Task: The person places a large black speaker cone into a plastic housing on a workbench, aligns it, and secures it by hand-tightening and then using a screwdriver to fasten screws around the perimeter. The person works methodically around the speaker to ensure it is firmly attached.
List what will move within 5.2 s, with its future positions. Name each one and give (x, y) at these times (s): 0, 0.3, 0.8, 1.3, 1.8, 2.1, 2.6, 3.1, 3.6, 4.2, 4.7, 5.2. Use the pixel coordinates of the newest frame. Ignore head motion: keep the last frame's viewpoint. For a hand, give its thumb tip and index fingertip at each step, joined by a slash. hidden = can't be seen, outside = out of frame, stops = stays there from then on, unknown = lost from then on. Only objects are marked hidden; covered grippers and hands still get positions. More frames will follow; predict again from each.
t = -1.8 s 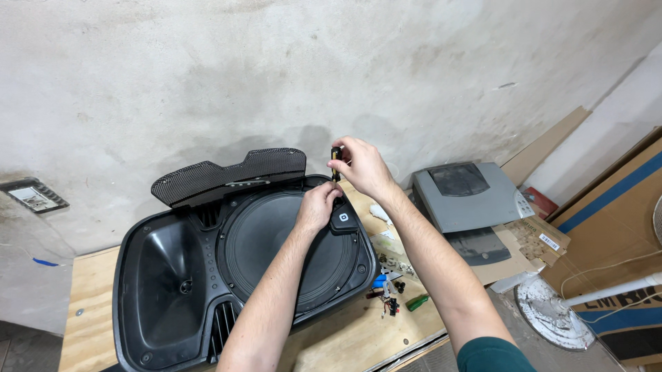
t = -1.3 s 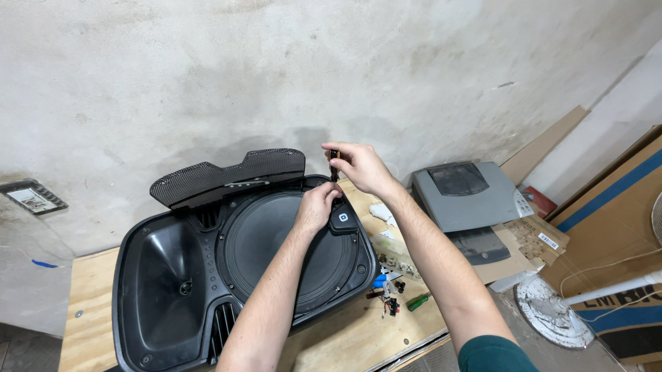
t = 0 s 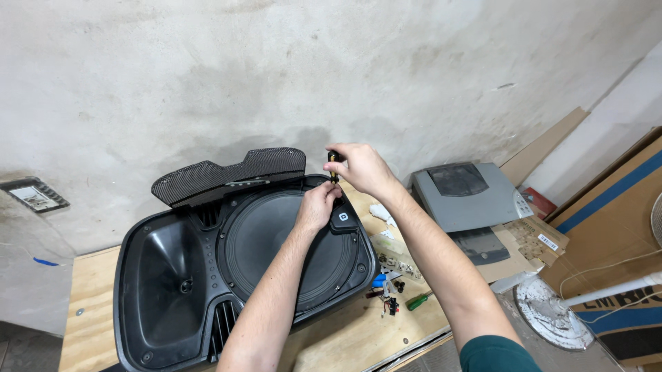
right hand: (325, 164)/(326, 150) (328, 166)/(338, 154) (327, 167)/(327, 155) (325, 164)/(344, 157) (326, 167)/(329, 151) (325, 167)/(331, 147) (326, 167)/(337, 157) (325, 168)/(343, 159) (328, 166)/(337, 159) (328, 170)/(341, 160) stops

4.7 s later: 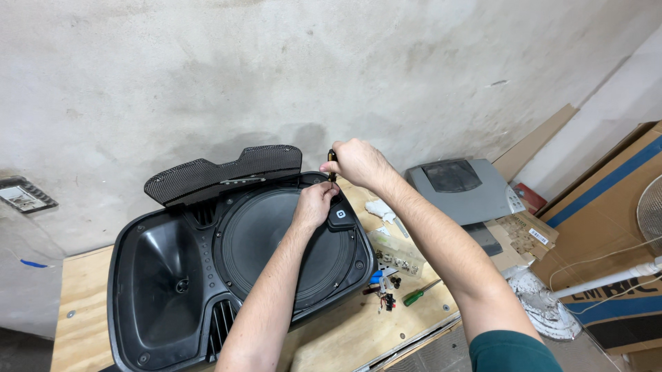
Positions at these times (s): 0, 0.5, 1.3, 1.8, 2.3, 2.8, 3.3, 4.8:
right hand: (318, 169)/(342, 161) (320, 167)/(340, 159) (324, 168)/(329, 155) (323, 161)/(342, 160) (324, 162)/(342, 158) (324, 159)/(344, 158) (320, 170)/(342, 159) (326, 162)/(342, 164)

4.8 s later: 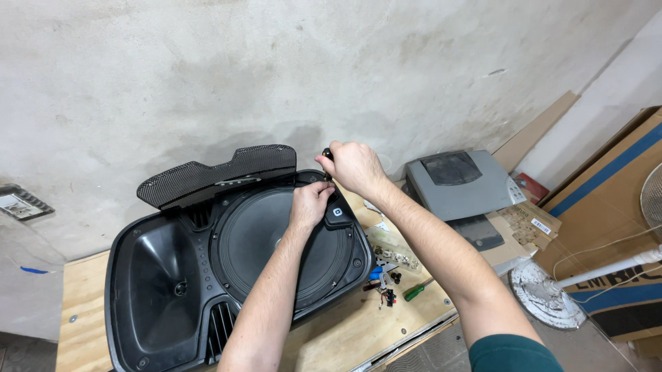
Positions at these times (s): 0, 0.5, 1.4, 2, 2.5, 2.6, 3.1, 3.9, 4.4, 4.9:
right hand: (321, 158)/(338, 159) (317, 168)/(323, 160) (307, 144)/(315, 163) (334, 139)/(327, 155) (318, 145)/(321, 162) (317, 143)/(326, 161) (316, 139)/(317, 159) (324, 145)/(320, 161) (314, 147)/(317, 165) (314, 143)/(312, 160)

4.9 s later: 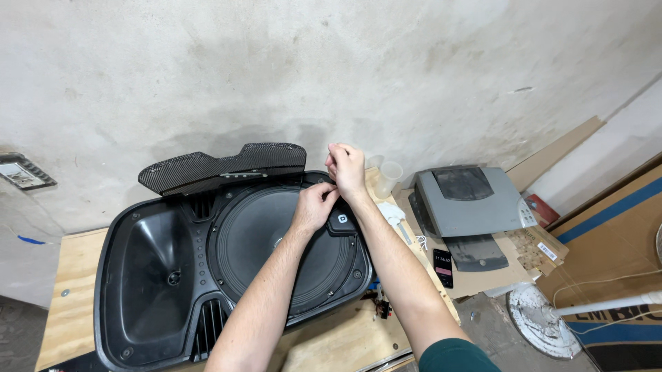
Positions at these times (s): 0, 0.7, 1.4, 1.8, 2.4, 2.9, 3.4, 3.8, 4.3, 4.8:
black and yellow screwdriver: (335, 178) (342, 179) (339, 182) (339, 176) (337, 178) (340, 176) (342, 174) (339, 175) (340, 177) (361, 213)
left hand: (338, 191)/(340, 190) (342, 191)/(341, 190) (338, 193)/(342, 191) (340, 190)/(343, 188) (339, 190)/(341, 189) (335, 193)/(339, 193) (340, 190)/(342, 189) (339, 190)/(340, 191) (339, 192)/(341, 191) (360, 228)/(364, 224)
right hand: (329, 144)/(325, 162) (332, 154)/(321, 163) (340, 149)/(331, 154) (332, 150)/(321, 143) (331, 147)/(327, 153) (343, 141)/(337, 148) (328, 150)/(341, 164) (326, 145)/(334, 160) (325, 148)/(332, 164) (352, 169)/(362, 188)

